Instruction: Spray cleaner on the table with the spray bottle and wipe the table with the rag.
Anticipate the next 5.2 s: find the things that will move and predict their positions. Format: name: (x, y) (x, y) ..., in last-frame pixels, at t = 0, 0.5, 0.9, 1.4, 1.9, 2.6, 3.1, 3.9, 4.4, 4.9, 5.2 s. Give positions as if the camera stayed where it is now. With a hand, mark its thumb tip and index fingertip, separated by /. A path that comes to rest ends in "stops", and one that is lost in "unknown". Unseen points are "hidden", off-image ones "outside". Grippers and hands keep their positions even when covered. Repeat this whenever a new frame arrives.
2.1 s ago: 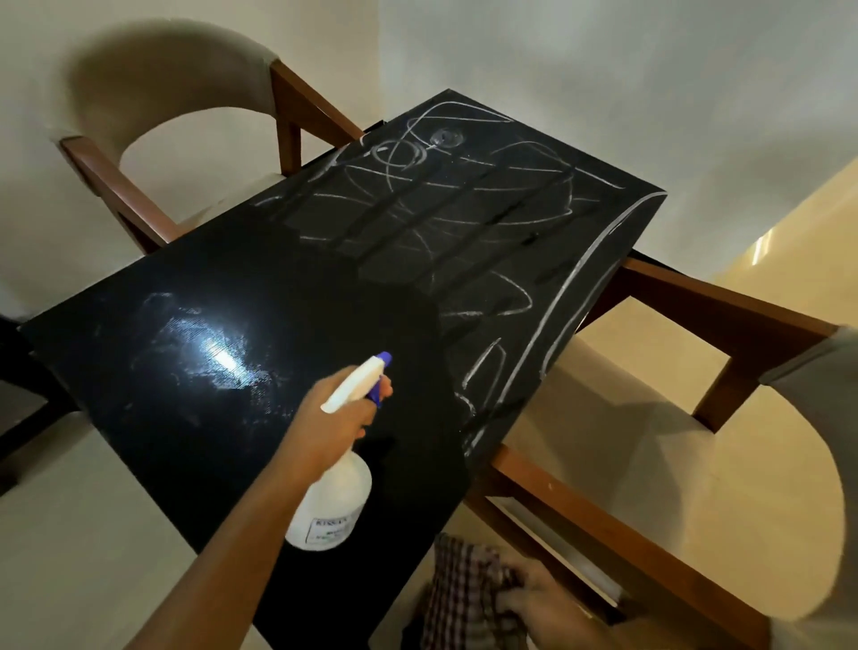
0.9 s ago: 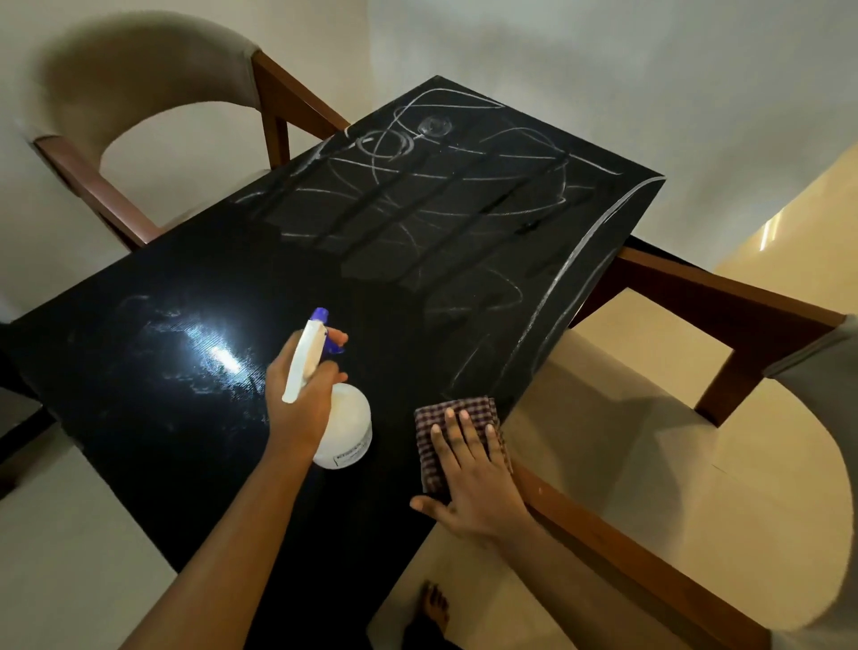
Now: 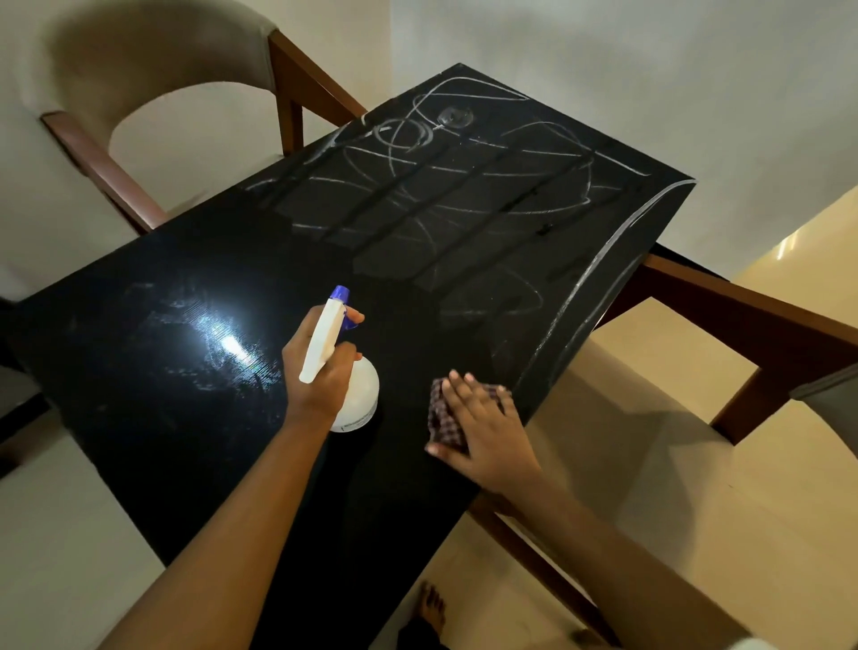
white spray bottle with blue nozzle: (353, 379) (352, 381) (353, 380) (353, 381) (354, 383) (356, 385) (354, 384) (357, 378) (370, 361) (365, 355) (366, 353)
checkered rag: (459, 410) (453, 413) (467, 378) (438, 478) (461, 391) (403, 565) (485, 463) (526, 387) (495, 333) (488, 330) (457, 305)
left hand: (347, 341)/(354, 304) (345, 342)/(350, 307) (348, 340)/(353, 307) (346, 342)/(353, 310) (345, 340)/(352, 311) (347, 338)/(350, 305) (347, 338)/(352, 310) (352, 342)/(369, 304) (367, 314)/(390, 282) (367, 309)/(374, 277) (370, 310)/(371, 270)
right hand: (428, 441)/(448, 377) (420, 439)/(442, 382) (439, 393)/(464, 348) (399, 506)/(419, 448) (433, 411)/(455, 360) (395, 588)/(382, 526) (478, 444)/(481, 412) (501, 405)/(511, 364) (475, 355)/(466, 320) (469, 352)/(458, 315) (440, 317)/(428, 284)

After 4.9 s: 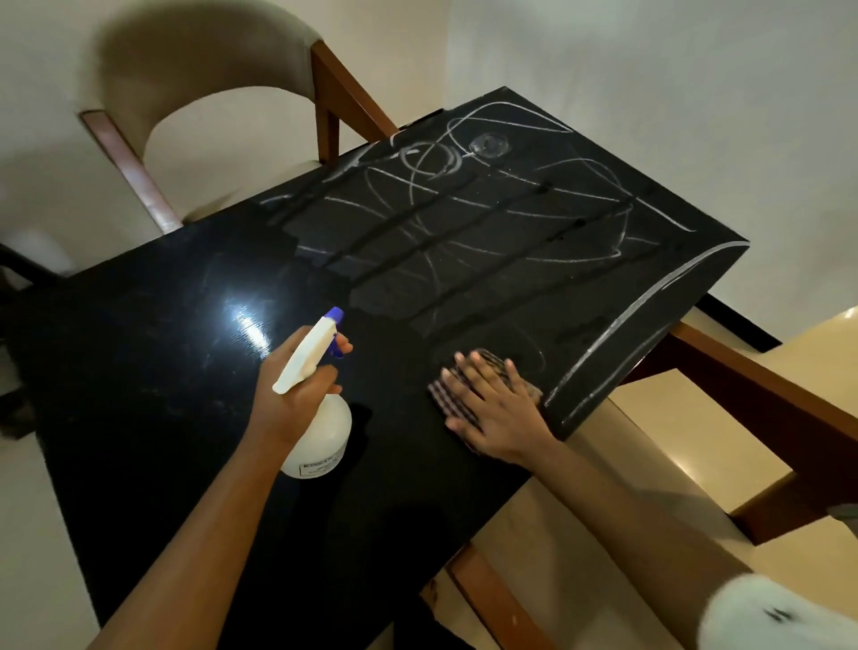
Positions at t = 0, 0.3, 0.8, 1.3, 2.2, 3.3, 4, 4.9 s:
white spray bottle with blue nozzle: (320, 420) (323, 416) (317, 411) (311, 414) (255, 381) (222, 269) (223, 269) (218, 254)
checkered rag: (476, 391) (449, 357) (498, 412) (424, 330) (447, 372) (343, 266) (324, 270) (301, 230)
left hand: (333, 366)/(344, 333) (336, 368)/(343, 325) (341, 363)/(347, 318) (328, 364)/(334, 329) (261, 300)/(264, 291) (204, 233)/(193, 197) (202, 227)/(180, 197) (199, 212)/(189, 189)
right hand: (450, 415)/(447, 368) (427, 369)/(422, 330) (476, 426)/(468, 380) (402, 340)/(399, 303) (434, 390)/(423, 348) (326, 281)/(329, 249) (307, 283)/(306, 250) (282, 242)/(285, 211)

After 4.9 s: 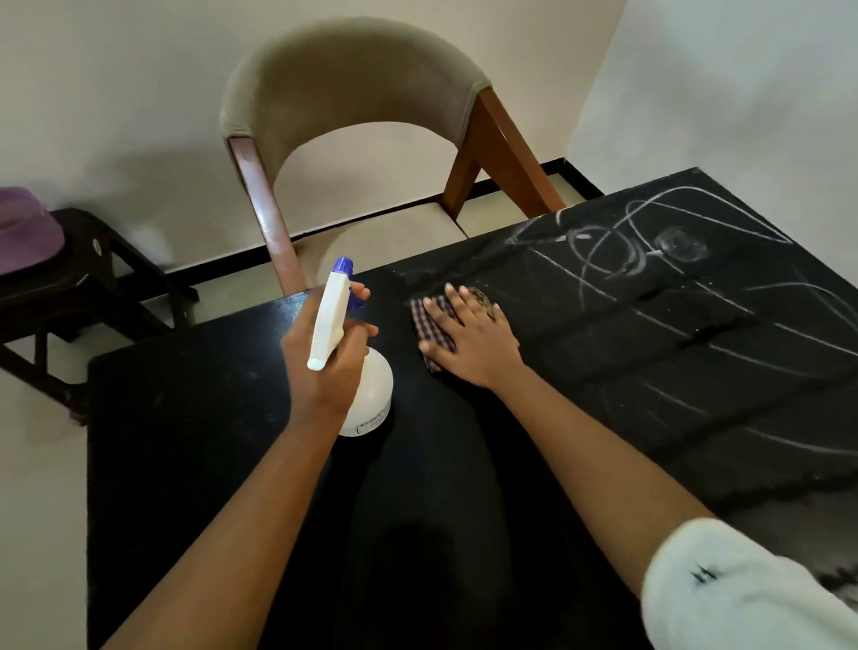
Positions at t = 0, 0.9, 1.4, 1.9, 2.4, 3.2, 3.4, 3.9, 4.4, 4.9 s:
white spray bottle with blue nozzle: (365, 375) (363, 355) (363, 355) (364, 353) (370, 375) outside outside hidden hidden hidden
checkered rag: (446, 326) (415, 263) (478, 348) (439, 253) (538, 413) outside outside outside outside outside
left hand: (355, 318)/(347, 282) (361, 299)/(333, 269) (357, 298)/(335, 265) (355, 302)/(328, 270) (374, 324)/(348, 287) outside outside unknown
right hand: (424, 339)/(431, 296) (389, 275)/(398, 242) (456, 362)/(463, 314) (416, 263)/(428, 233) (516, 435)/(519, 375) outside outside outside unknown

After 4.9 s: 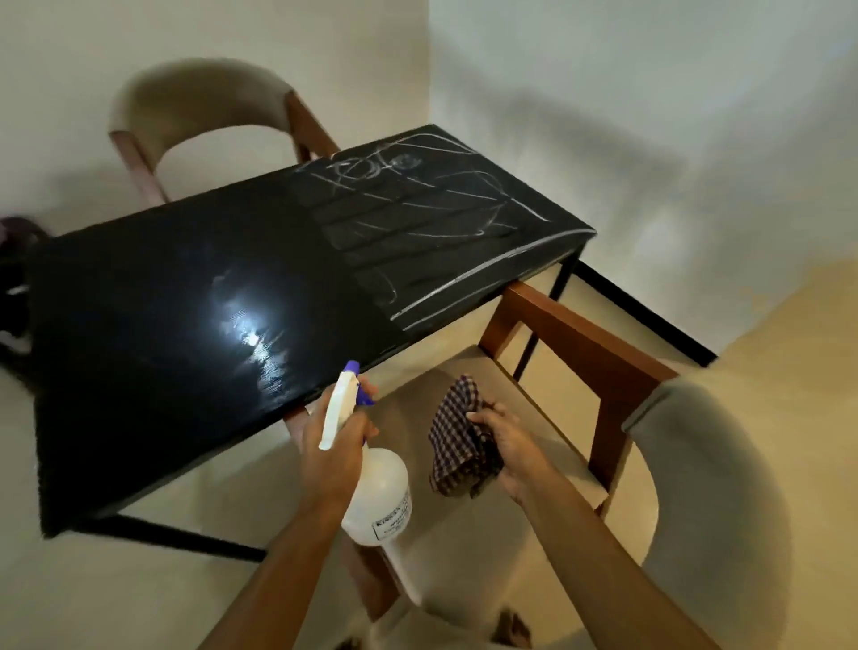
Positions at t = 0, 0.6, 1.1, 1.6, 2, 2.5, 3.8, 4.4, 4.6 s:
white spray bottle with blue nozzle: (374, 476) (358, 458) (407, 460) (598, 358) (597, 335) (539, 337) (496, 329) (481, 330) (477, 325)
checkered rag: (463, 438) (403, 365) (436, 412) (613, 286) (605, 268) (528, 201) (413, 296) (411, 296) (378, 260)
left hand: (368, 418)/(374, 381) (316, 418)/(315, 384) (391, 410)/(379, 383) (572, 320)/(574, 299) (570, 301)/(561, 282) (497, 308)/(494, 283) (458, 327)/(449, 318) (452, 325)/(431, 324) (450, 318)/(429, 326)
right hand: (466, 414)/(468, 403) (400, 346)/(399, 332) (431, 390)/(425, 381) (619, 280)/(609, 275) (615, 262)/(598, 254) (536, 191)/(519, 187) (436, 315)/(404, 319) (434, 313)/(401, 317) (388, 276)/(354, 274)

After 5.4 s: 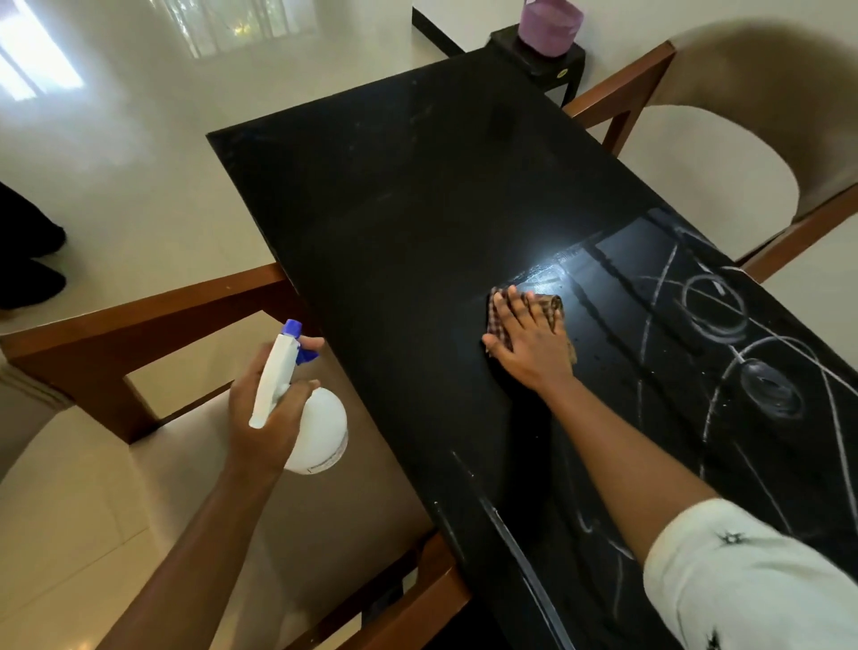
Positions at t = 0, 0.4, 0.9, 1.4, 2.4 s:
white spray bottle with blue nozzle: (314, 413) (361, 339) (421, 288) (438, 293) (509, 262)
checkered rag: (526, 326) (492, 329) (501, 325) (560, 302) (602, 270)
left hand: (317, 374)/(290, 332) (360, 298)/(366, 253) (429, 246)/(427, 213) (444, 257)/(446, 222) (517, 226)/(521, 197)
right hand: (488, 336)/(500, 295) (466, 358)/(462, 313) (467, 353)/(462, 310) (516, 312)/(525, 276) (566, 264)/(582, 236)

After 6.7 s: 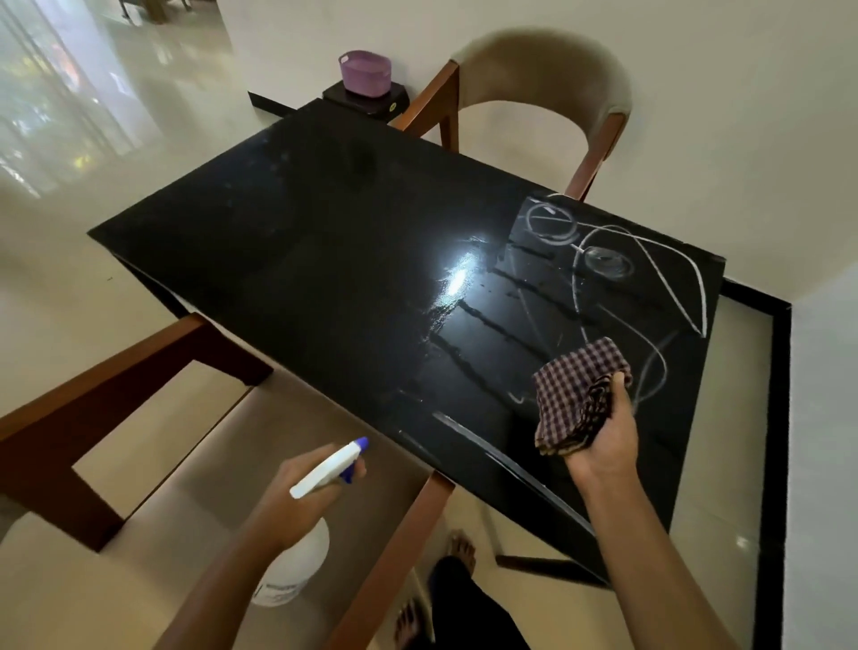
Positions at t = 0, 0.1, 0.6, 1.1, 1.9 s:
white spray bottle with blue nozzle: (300, 547) (295, 559) (295, 578) (310, 526) (335, 483)
checkered rag: (581, 395) (577, 398) (431, 445) (429, 419) (458, 413)
left hand: (348, 483)/(363, 469) (352, 488)/(359, 482) (320, 513)/(335, 484) (322, 470)/(334, 442) (343, 434)/(342, 415)
right hand: (607, 371)/(585, 364) (600, 378)/(588, 368) (422, 486)/(393, 455) (417, 466)/(388, 429) (448, 459)/(423, 415)

